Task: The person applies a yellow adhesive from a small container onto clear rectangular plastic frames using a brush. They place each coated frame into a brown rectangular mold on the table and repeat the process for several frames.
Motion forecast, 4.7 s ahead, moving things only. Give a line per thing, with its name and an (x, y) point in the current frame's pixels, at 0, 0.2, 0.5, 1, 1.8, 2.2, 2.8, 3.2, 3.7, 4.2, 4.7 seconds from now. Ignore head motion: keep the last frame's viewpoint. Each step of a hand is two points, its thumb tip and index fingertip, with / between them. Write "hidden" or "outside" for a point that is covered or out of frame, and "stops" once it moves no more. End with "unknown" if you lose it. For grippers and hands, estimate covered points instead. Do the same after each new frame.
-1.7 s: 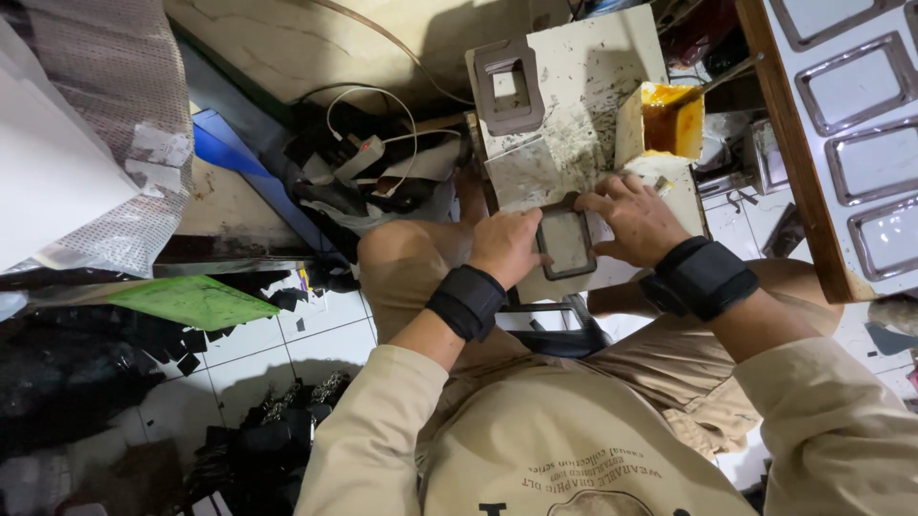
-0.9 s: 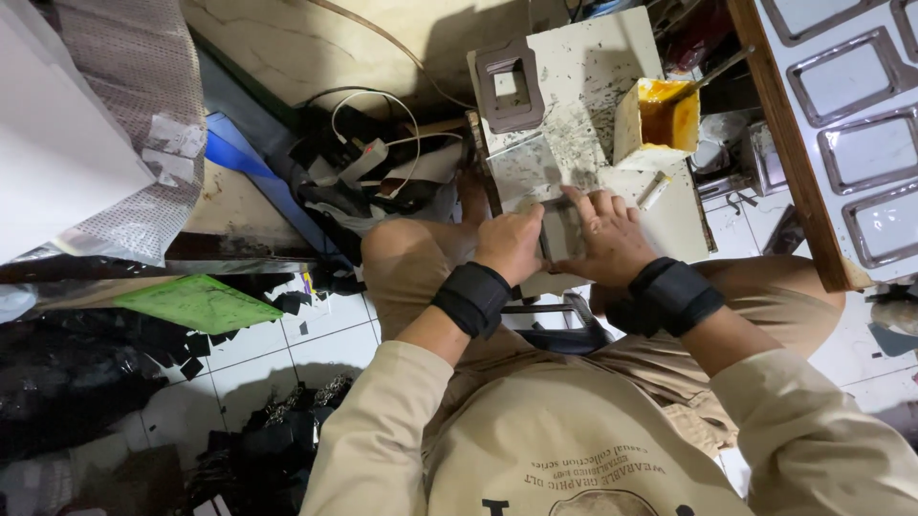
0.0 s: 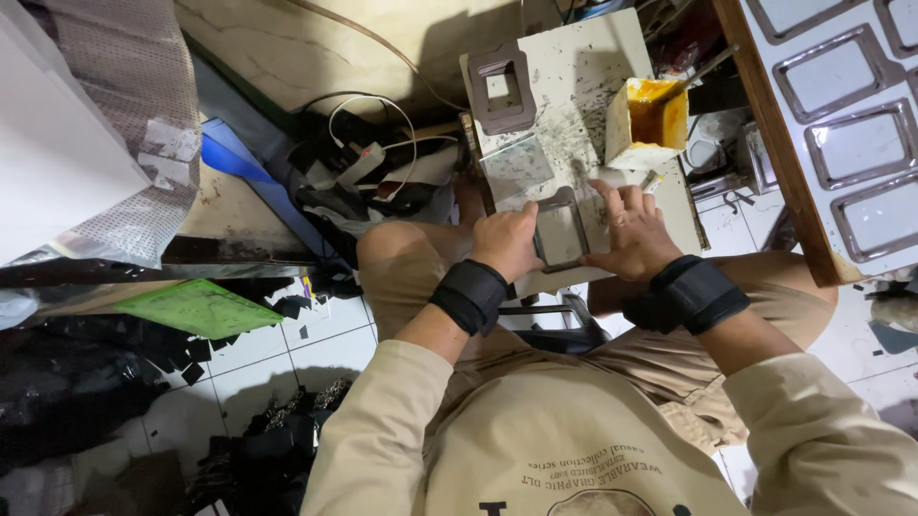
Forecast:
brown rectangular frame with clear window: (558, 231) (560, 232) (562, 233) (580, 264) (580, 264) (580, 264) (580, 281) (777, 107) outside outside outside
left hand: (540, 266)/(529, 204) (537, 268)/(527, 205) (538, 268)/(528, 206) (537, 236)/(525, 211) (539, 233)/(527, 218) (537, 236)/(534, 213) (531, 251)/(539, 231) (571, 195)/(553, 136) (528, 178)/(513, 158) (510, 173)/(501, 156) (506, 166)/(499, 179)
right hand: (578, 264)/(594, 180) (588, 256)/(596, 179) (588, 240)/(595, 174) (587, 262)/(592, 192) (580, 244)/(582, 196) (581, 241)/(579, 195) (572, 249)/(570, 214) (745, 130)/(728, 110) outside outside outside

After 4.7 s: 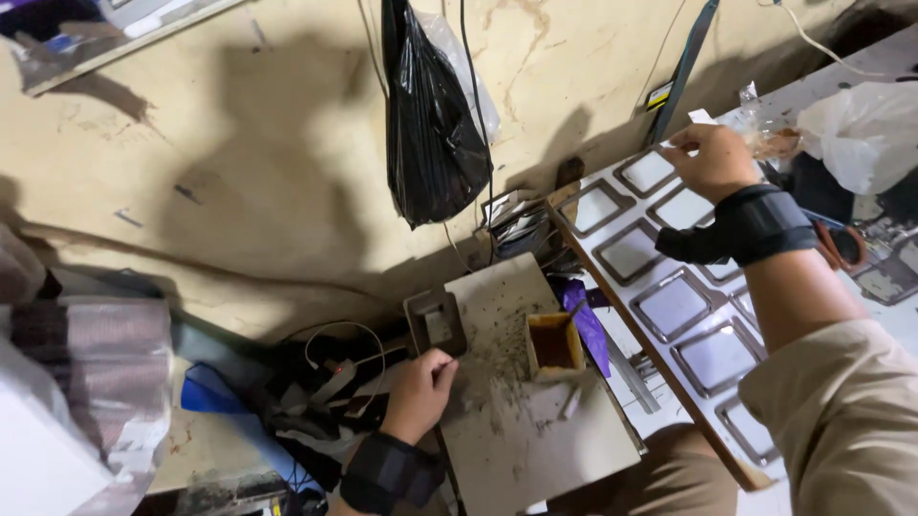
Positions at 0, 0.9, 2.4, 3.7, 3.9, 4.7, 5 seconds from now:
brown rectangular frame with clear window: (647, 171) (653, 153) (653, 153) (653, 153) (653, 153) (653, 153) hidden
brown rectangular frame: (435, 324) (435, 324) (438, 302) (500, 411) (499, 419) (496, 420) (500, 411)
small white glue brush: (571, 403) (544, 375) hidden (568, 326) (560, 316) (560, 310) (547, 344)
left hand: (456, 365)/(451, 375) (449, 358)/(445, 348) (456, 334)/(452, 320) (523, 442)/(515, 411) (494, 413)/(486, 379) (487, 406)/(482, 375) (488, 395)/(491, 370)
right hand: (665, 151)/(670, 148) (539, 379)/(535, 367) (584, 374)/(576, 373) (575, 320)/(577, 316) (560, 310)/(560, 297) (564, 304)/(562, 294) (553, 329)/(558, 329)

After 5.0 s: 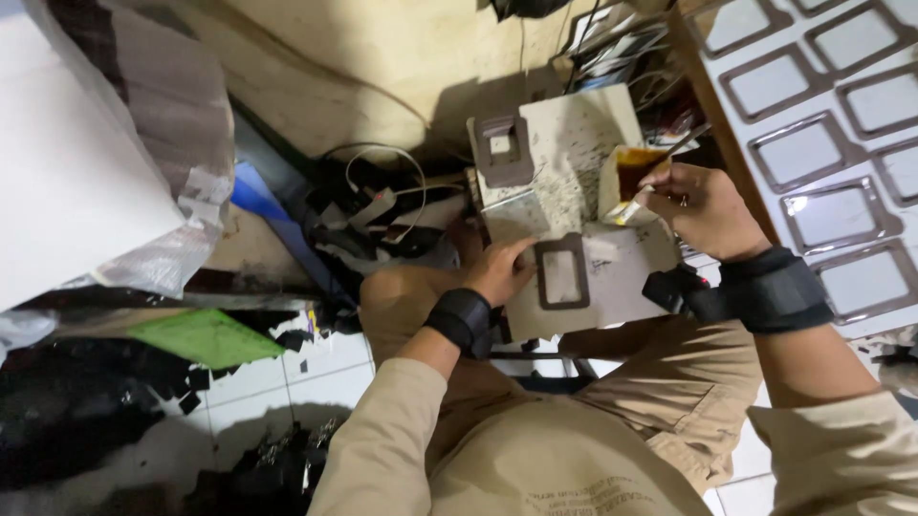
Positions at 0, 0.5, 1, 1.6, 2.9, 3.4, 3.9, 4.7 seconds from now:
small white glue brush: (633, 206) (557, 243) (551, 240) (549, 246) (561, 291) (564, 269) (536, 261) (541, 280)
left hand: (533, 265)/(540, 241) (532, 268)/(537, 237) (531, 264)/(535, 234) (534, 261)/(534, 236) (547, 243)/(550, 228) (567, 230)/(583, 221) (518, 260)/(525, 256) (525, 268)/(531, 260)
right hand: (639, 194)/(643, 196) (558, 242)/(564, 230) (554, 239)/(556, 229) (554, 248)/(554, 236) (563, 291)/(558, 278) (570, 274)/(568, 262) (541, 263)/(541, 255) (542, 280)/(540, 276)

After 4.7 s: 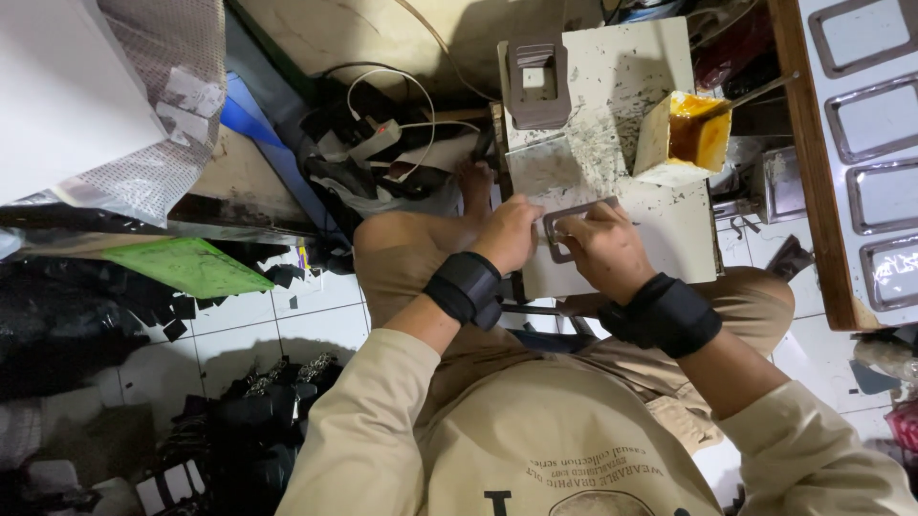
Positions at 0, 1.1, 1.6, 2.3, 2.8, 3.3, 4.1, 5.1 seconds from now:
small white glue brush: (561, 236) (696, 149) (681, 130) (694, 134) (573, 196) (567, 193) (566, 219) hidden
left hand: (541, 223)/(547, 215) (566, 182)/(578, 186) (581, 188)/(589, 195) (533, 207)/(534, 198) (549, 225)/(543, 190) (553, 224)/(541, 187) (544, 219)/(546, 203) (561, 199)/(574, 184)
right hand: (562, 237)/(561, 232) (711, 152)/(713, 134) (688, 134)/(694, 118) (707, 127)/(708, 112) (571, 198)/(572, 183) (568, 195)/(571, 183) (570, 220)/(570, 210) (564, 252)/(564, 249)

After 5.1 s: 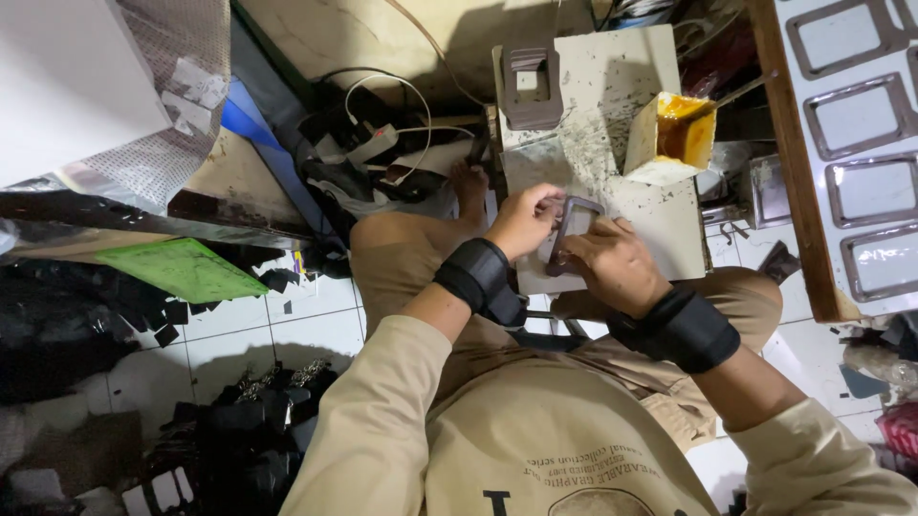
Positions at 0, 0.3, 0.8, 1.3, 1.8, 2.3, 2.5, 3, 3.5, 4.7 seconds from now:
brown rectangular frame: (575, 234) (576, 235) (576, 230) (571, 228) (575, 226) (580, 245) (563, 245) (559, 240) (562, 234) (555, 245)
small white glue brush: hidden hidden hidden hidden hidden (657, 198) (652, 201) (674, 188) (666, 178) (675, 153)
left hand: (554, 208)/(566, 194) (547, 212)/(560, 190) (537, 250)/(536, 254) (534, 250)/(536, 248) (541, 256)/(544, 240) (561, 202)/(583, 209) (572, 202)/(586, 211) (575, 192)/(589, 199) (569, 284)/(577, 253) (534, 183)/(516, 162)
right hand: (557, 260)/(557, 257) (556, 252)/(556, 249) (551, 254)/(561, 267) (578, 262)/(574, 265) (584, 259)/(587, 260) (672, 207)/(676, 189) (663, 207)/(669, 197) (675, 191)/(703, 208) (668, 181)/(689, 187) (682, 156)/(691, 147)

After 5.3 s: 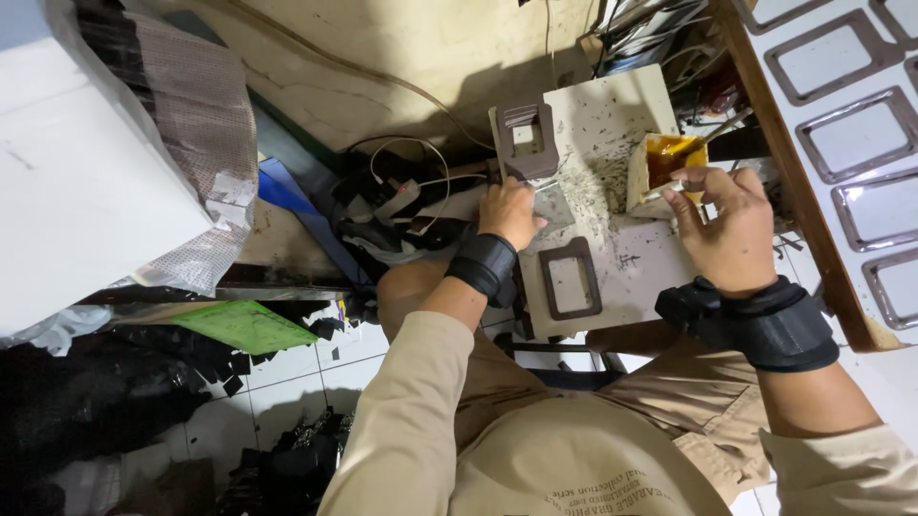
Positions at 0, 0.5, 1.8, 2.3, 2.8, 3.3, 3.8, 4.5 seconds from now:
small white glue brush: (661, 189) (662, 196) (649, 202) stops
left hand: (544, 221)/(528, 205) (550, 236)/(532, 208) (549, 231)/(539, 211) (546, 237)/(537, 209) (556, 241)/(538, 208) (549, 236)/(535, 209) (560, 235)/(550, 216) (552, 220)/(547, 218)
right hand: (666, 194)/(677, 182) (668, 198)/(677, 191) (653, 205)/(663, 194) stops

